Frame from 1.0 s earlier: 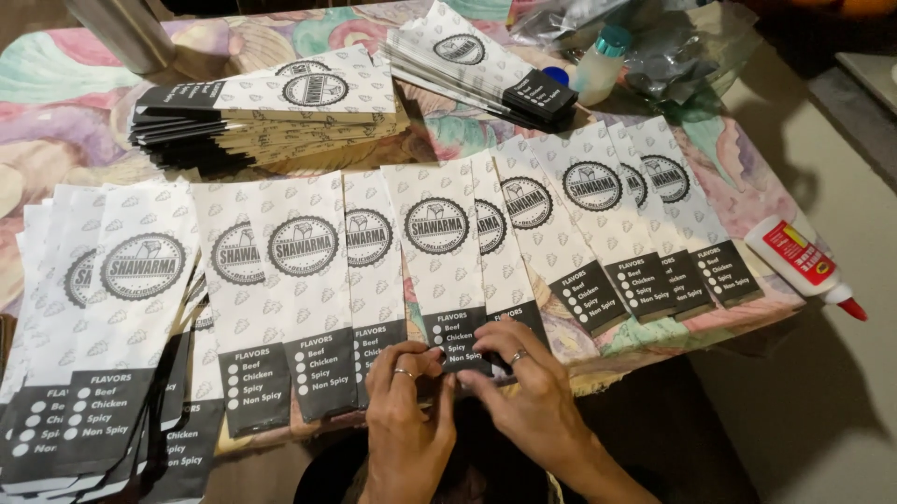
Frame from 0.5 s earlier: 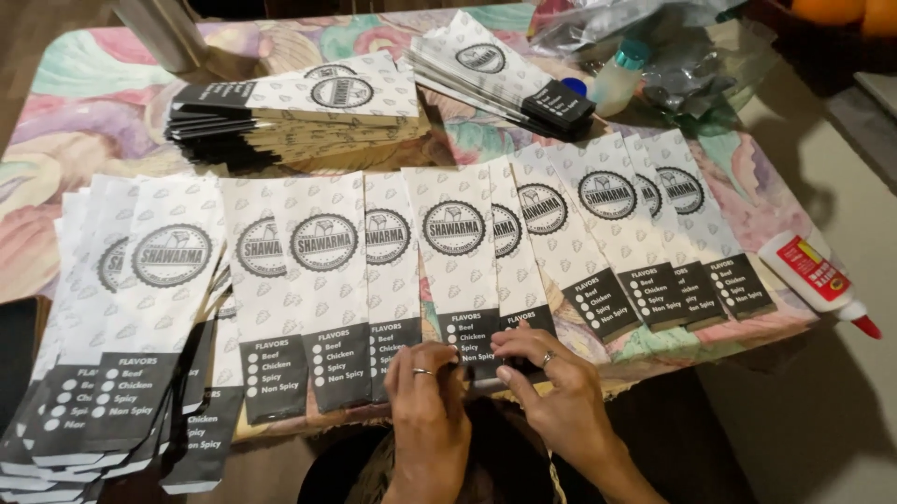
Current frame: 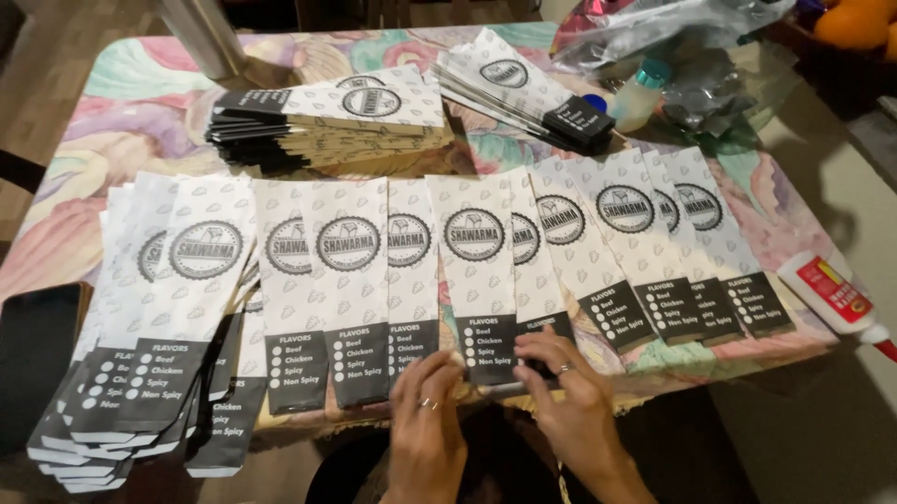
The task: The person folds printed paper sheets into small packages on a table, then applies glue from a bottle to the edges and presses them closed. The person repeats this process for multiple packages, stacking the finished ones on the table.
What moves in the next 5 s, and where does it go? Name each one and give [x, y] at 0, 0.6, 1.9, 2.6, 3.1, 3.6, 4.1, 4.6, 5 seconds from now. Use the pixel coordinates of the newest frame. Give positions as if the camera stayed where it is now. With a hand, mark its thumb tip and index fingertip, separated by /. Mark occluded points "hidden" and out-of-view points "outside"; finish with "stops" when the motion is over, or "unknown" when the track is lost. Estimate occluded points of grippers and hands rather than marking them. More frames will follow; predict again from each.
left hand: [449, 391]/[460, 371] [412, 404]/[405, 385] [420, 388]/[411, 387] [400, 384]/[406, 375] [360, 413]/[353, 389] [342, 411]/[347, 406] [343, 407]/[349, 407] [352, 388]/[344, 394] [326, 386]/[329, 380]
right hand: [518, 373]/[517, 353] [466, 406]/[458, 372] [448, 386]/[450, 371] [453, 377]/[446, 369] [403, 413]/[397, 384] [394, 414]/[385, 394] [397, 411]/[388, 391] [387, 388]/[395, 390] [390, 380]/[389, 379]

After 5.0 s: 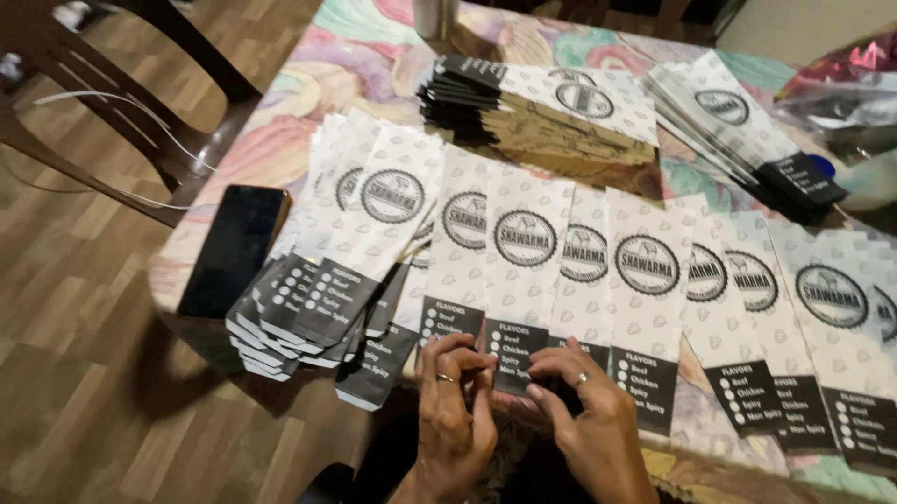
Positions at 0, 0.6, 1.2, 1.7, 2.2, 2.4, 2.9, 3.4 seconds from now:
left hand: [478, 367]/[485, 362] [472, 375]/[486, 365] [428, 380]/[429, 371] [420, 383]/[425, 369] [415, 383]/[419, 373] [413, 381]/[419, 368] [425, 362]/[414, 364] [415, 359]/[416, 344]
right hand: [531, 383]/[533, 382] [533, 381]/[531, 369] [461, 387]/[459, 372] [450, 394]/[452, 370] [455, 390]/[454, 378] [455, 390]/[454, 378] [460, 373]/[465, 381] [459, 376]/[457, 355]

